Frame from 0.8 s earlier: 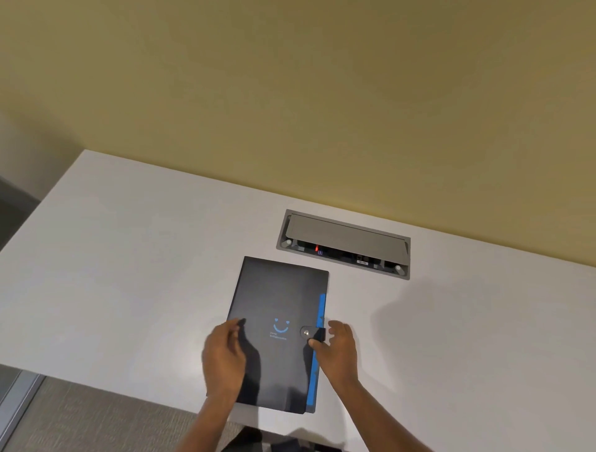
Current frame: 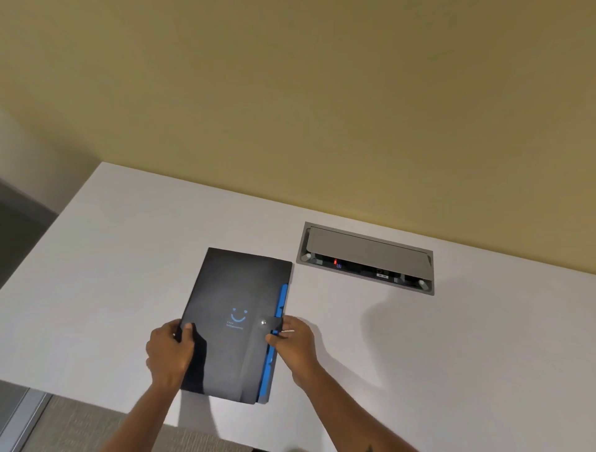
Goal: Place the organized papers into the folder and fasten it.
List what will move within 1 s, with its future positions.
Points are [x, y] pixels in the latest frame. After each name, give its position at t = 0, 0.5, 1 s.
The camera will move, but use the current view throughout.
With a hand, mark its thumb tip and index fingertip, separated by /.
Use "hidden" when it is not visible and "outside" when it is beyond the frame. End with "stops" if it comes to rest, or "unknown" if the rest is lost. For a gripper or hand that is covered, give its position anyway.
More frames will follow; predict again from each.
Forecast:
black folder with blue tabs and smiley logo: [237, 324] [245, 257] [249, 248]
left hand: [187, 325]/[187, 327] [204, 252]/[204, 260] [210, 244]/[210, 253]
right hand: [268, 337]/[271, 323] [266, 274]/[283, 258] [269, 266]/[289, 250]

